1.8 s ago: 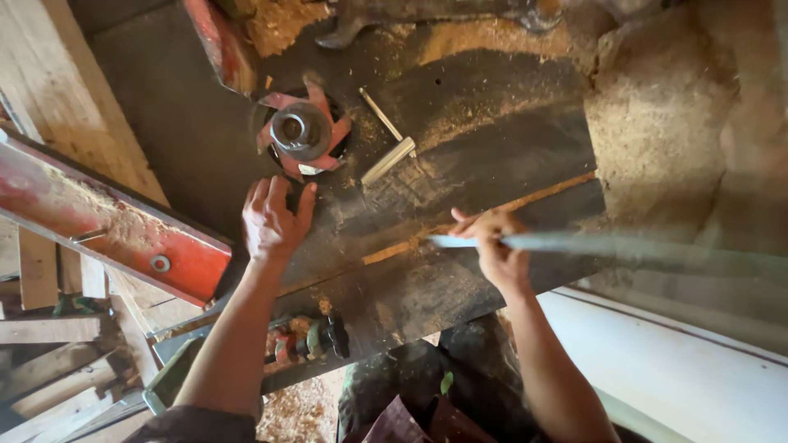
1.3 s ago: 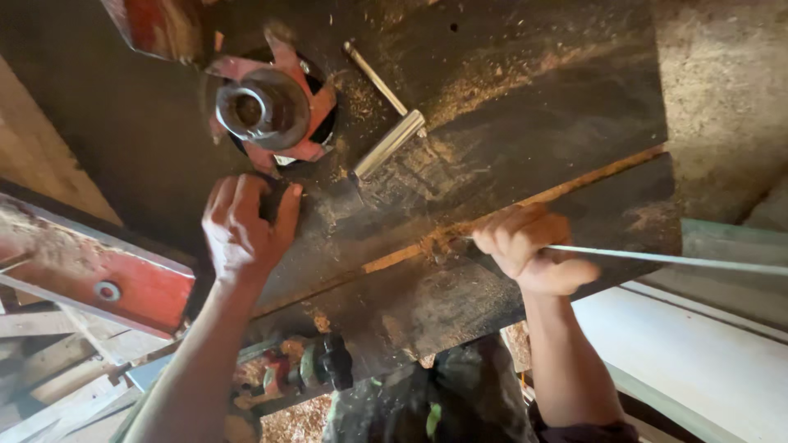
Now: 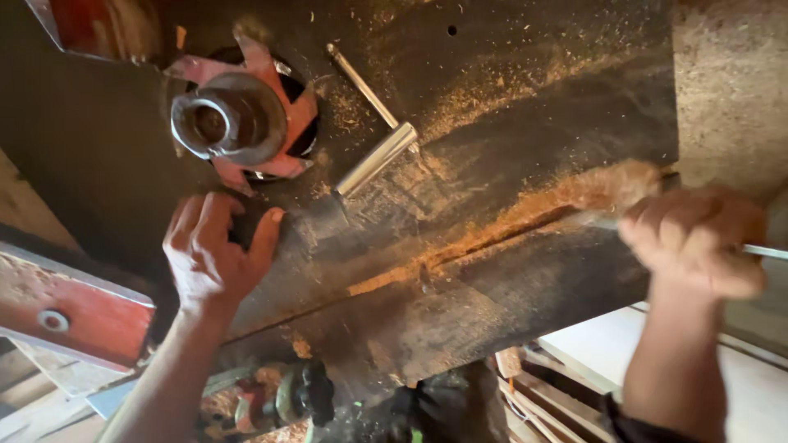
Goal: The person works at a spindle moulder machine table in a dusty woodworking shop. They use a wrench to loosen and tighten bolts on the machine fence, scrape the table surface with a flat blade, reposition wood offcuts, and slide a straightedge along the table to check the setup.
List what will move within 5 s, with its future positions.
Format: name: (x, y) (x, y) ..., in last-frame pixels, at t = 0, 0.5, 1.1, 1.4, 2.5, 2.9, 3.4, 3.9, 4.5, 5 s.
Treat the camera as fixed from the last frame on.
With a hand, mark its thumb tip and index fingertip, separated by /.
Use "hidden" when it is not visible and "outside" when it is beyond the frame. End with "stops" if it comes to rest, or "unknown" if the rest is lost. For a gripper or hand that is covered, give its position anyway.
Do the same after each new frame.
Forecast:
long steel ruler: (726, 246) (688, 230) (582, 291) (598, 252) outside (575, 301) (694, 160) (472, 280) (603, 304) (536, 418)
left hand: (275, 214)/(238, 215) (263, 218)/(231, 219) (268, 208)/(236, 211) (245, 204)/(220, 212) (266, 201)/(235, 212) (241, 203)/(217, 213) (240, 222)/(212, 214) (267, 205)/(235, 205) (284, 197)/(245, 184) (300, 196)/(258, 175)
right hand: (696, 263)/(701, 261) (644, 235)/(663, 254) (469, 300)/(491, 293) (498, 269)/(525, 268) outside (522, 258)/(568, 255) (725, 202)/(711, 217) (464, 291)/(480, 307) (577, 315)/(586, 313) (498, 373)/(491, 354)

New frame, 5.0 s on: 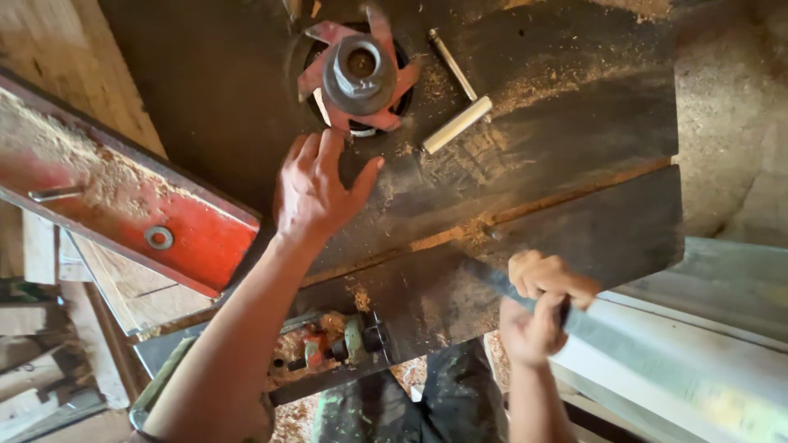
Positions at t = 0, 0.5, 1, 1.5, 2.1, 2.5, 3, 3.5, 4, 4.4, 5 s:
long steel ruler: (597, 332) (592, 287) (597, 262) (574, 312) (596, 270) (575, 346) (375, 361) (355, 364) (303, 266) (279, 233) (168, 284)
left hand: (376, 162)/(345, 140) (378, 167)/(347, 125) (381, 171)/(344, 122) (385, 171)/(348, 135) (381, 168)/(348, 130) (379, 160)/(347, 111) (385, 162)/(349, 120) (377, 157)/(354, 146) (347, 259)/(356, 242) (359, 224)/(374, 206) (263, 266)/(295, 235)
right hand: (564, 297)/(551, 290) (582, 305)/(543, 263) (593, 234)/(541, 254) (582, 276)/(530, 284) (571, 292)/(530, 256) (488, 275)/(497, 271) (433, 277)/(433, 283) (412, 287)/(404, 286) (453, 257)/(438, 237) (594, 226)/(623, 230) (585, 218)/(594, 229)

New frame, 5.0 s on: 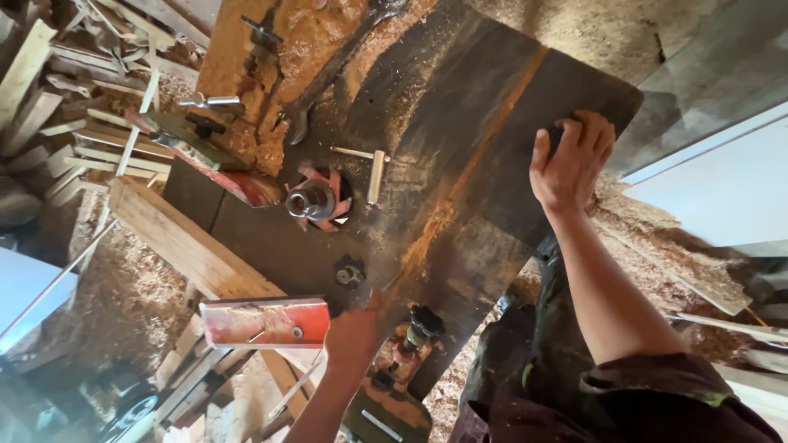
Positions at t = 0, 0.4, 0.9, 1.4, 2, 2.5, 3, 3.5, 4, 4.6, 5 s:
long steel ruler: (326, 353) (361, 308) (382, 312) (351, 354) (379, 326) (372, 325) (374, 318) (350, 322) (353, 304) (357, 298) (341, 292)
left hand: (369, 317)/(377, 288) (393, 274)/(400, 241) (407, 281)/(412, 248) (392, 318)/(387, 280) (404, 290)/(406, 257) (399, 283)/(401, 249) (405, 280)/(411, 251) (375, 300)/(386, 276) (395, 289)/(401, 256) (388, 279)/(403, 252) (371, 277)/(385, 255)
right hand: (539, 129)/(561, 126) (539, 133)/(562, 128) (541, 134)/(565, 130) (540, 138)/(562, 130) (542, 141)/(565, 130) (538, 140)/(563, 131) (545, 143)/(567, 128) (536, 142)/(561, 131) stops

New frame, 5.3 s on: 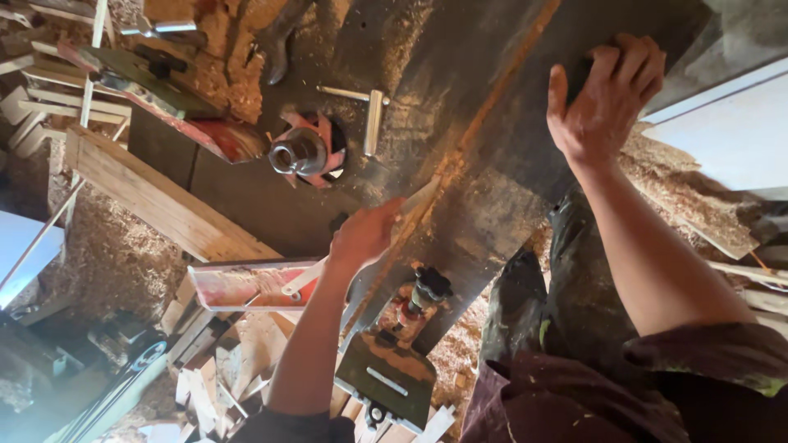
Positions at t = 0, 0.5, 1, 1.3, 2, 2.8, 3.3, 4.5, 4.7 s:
long steel ruler: (355, 244) (366, 245) (361, 248) (341, 327) (335, 342) (379, 377) (413, 267) (499, 207) (559, 169)
left hand: (394, 216)/(406, 193) (410, 206)/(401, 221) (389, 225)/(400, 196) (368, 287)/(369, 254) (365, 299)/(363, 276) (389, 353)/(377, 324) (409, 272)/(424, 255) (349, 320)/(331, 317) (298, 285)/(280, 287)
right hand: (562, 79)/(595, 60) (559, 79)/(590, 63) (558, 78)/(590, 60) (559, 82)/(589, 63) (558, 69)/(586, 57) (461, 156)/(472, 147) (470, 276)/(457, 258) (503, 213)/(498, 210) (557, 177)/(543, 161)

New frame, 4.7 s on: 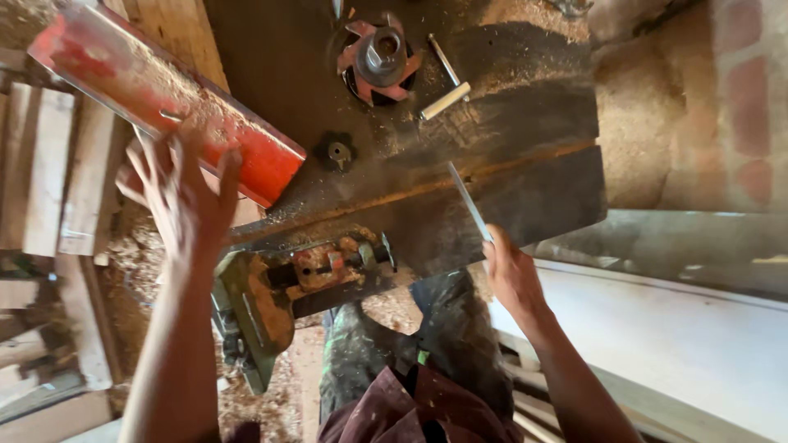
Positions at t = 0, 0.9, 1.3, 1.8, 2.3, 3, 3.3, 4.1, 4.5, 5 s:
long steel ruler: (492, 244) (540, 231) (520, 239) (524, 239) (490, 246) (501, 242) (464, 252) (467, 259) (435, 273) (461, 267)
left hand: (232, 159)/(198, 141) (156, 122)/(154, 132) (162, 121)/(156, 131) (169, 119)/(165, 132) (171, 119)/(163, 135) (169, 116)/(157, 133) (169, 118)/(156, 135) (164, 118)/(157, 135) (168, 119)/(158, 137) (163, 124)/(152, 141)
right hand: (486, 248)/(488, 231) (534, 221)/(508, 196) (496, 215)/(490, 199) (511, 237)/(498, 208) (485, 250)/(480, 215) (487, 245)/(487, 216) (452, 255)/(457, 227) (465, 223)/(452, 227) (425, 255)/(413, 242) (436, 234)/(435, 242)

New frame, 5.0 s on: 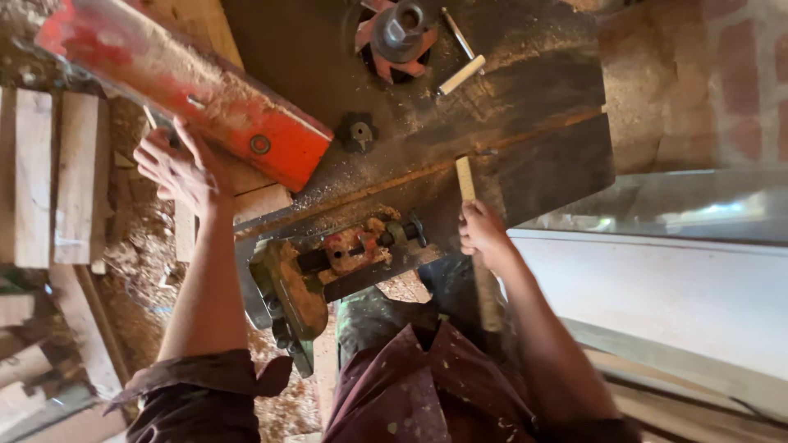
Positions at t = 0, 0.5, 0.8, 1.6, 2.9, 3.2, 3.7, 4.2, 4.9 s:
long steel ruler: (477, 240) (448, 249) (456, 248) (534, 199) (546, 222) (543, 210) (532, 228) (548, 218) (526, 203)
left hand: (176, 111)/(163, 130) (168, 110)/(155, 131) (160, 110)/(152, 130) (130, 126)/(116, 145) (501, 171)/(505, 177) (492, 111)/(472, 102) (466, 116)/(455, 112) (456, 110)/(448, 112) (465, 100)/(453, 103)
right hand: (450, 210)/(449, 218) (446, 209)/(444, 225) (447, 210)/(444, 227) (496, 186)/(512, 204) (513, 209)/(511, 222) (511, 192)/(515, 210) (493, 206)/(500, 228) (510, 199)/(520, 221) (485, 184)/(497, 203)

